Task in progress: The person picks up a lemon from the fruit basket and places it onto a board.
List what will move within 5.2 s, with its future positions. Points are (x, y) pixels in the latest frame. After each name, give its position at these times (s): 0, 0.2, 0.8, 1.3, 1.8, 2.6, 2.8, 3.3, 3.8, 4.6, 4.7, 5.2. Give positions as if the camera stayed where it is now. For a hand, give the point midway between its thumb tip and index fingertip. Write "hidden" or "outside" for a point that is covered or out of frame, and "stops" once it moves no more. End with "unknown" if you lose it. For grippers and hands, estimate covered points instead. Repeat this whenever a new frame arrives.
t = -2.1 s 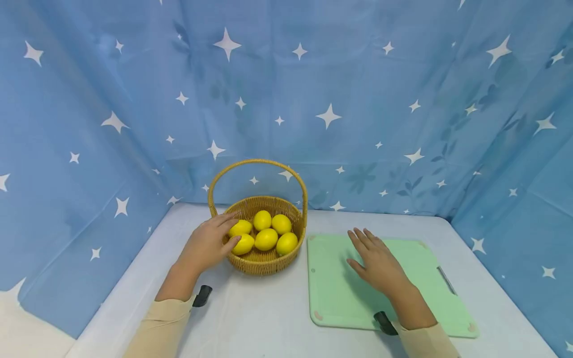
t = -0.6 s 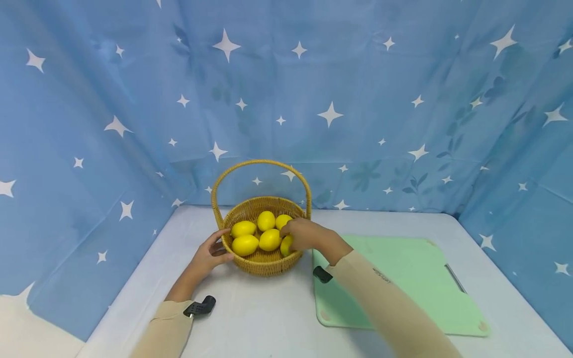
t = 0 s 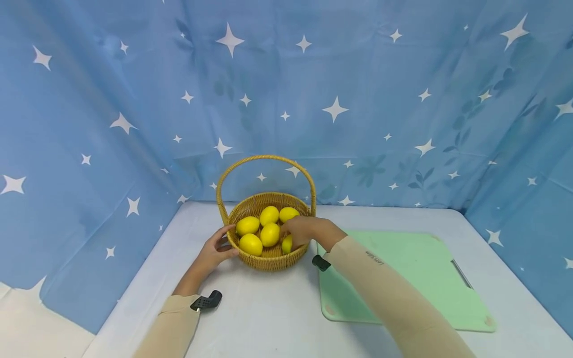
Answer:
yellow lemon: (289, 243) (289, 243) (295, 230) (316, 230) (330, 233) (335, 239) (336, 240) (335, 239) (335, 239) (338, 243) stops
right hand: (287, 244) (288, 245) (294, 231) (313, 232) (329, 233) (334, 240) (335, 241) (334, 238) (333, 236) (316, 230) (310, 231) (285, 235)

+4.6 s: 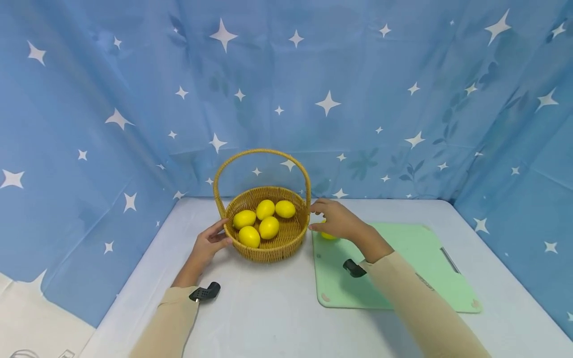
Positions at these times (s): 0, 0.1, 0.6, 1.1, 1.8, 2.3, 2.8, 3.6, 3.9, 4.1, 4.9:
yellow lemon: (269, 228) (269, 228) (269, 228) (268, 229) (269, 231) (270, 231) (272, 225) (288, 221) (301, 220) (312, 219) (347, 222)
right hand: (311, 222) (305, 223) (281, 228) (268, 230) (271, 231) (270, 234) (272, 226) (288, 222) (300, 221) (311, 220) (347, 221)

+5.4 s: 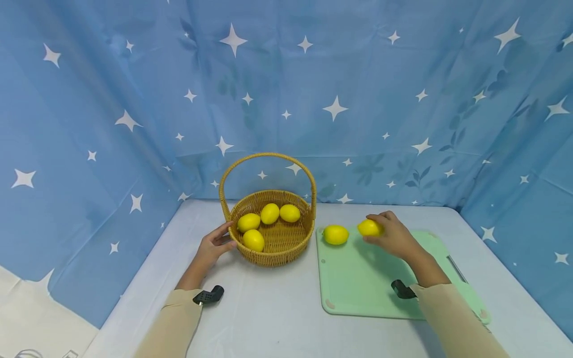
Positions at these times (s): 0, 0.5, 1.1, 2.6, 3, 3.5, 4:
yellow lemon: (370, 229) (376, 233) (377, 236) (380, 240) stops
right hand: (370, 228) (377, 232) (378, 235) (366, 232) (338, 231) (307, 229) (284, 232)

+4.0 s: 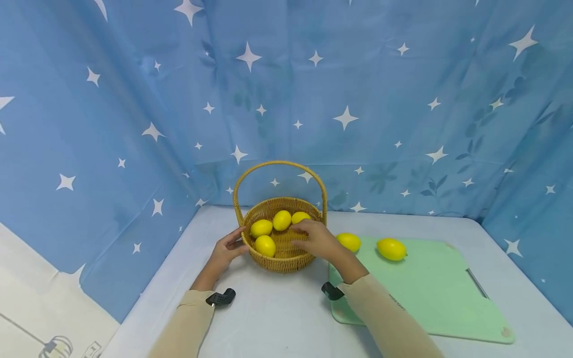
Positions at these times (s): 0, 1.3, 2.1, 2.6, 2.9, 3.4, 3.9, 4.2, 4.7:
yellow lemon: (265, 246) (264, 246) (265, 247) (271, 247) (276, 245) (287, 237) (301, 235) (311, 235) (330, 239)
right hand: (294, 237) (266, 239) (264, 247) (271, 245) (277, 244) (289, 240) (303, 237) (314, 236) (334, 239)

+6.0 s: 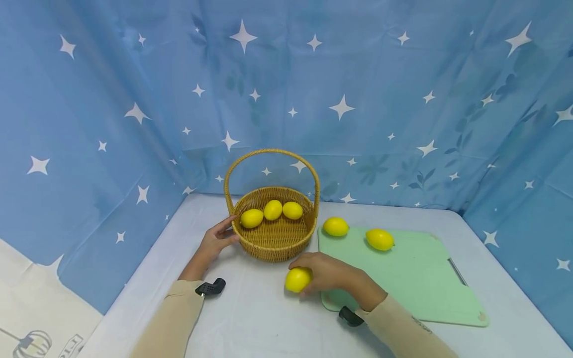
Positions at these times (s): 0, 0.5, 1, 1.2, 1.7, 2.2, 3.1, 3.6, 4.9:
yellow lemon: (298, 279) (326, 264) (357, 252) (368, 248) (394, 245) (410, 244) (426, 240) (426, 240) (432, 249)
right hand: (299, 283) (327, 268) (358, 256) (369, 251) (395, 247) (412, 247) (430, 242) stops

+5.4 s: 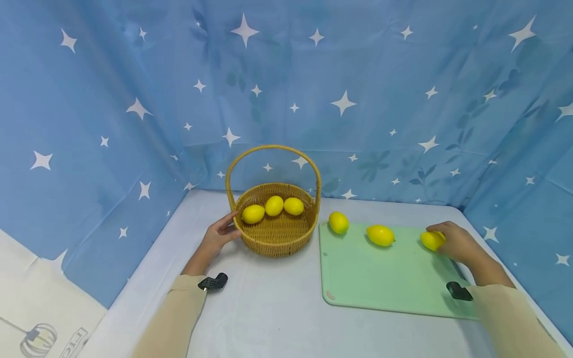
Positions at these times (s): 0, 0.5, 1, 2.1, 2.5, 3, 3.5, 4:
right hand: (439, 241) (440, 238) (425, 230) (311, 221) (292, 214) (287, 208) stops

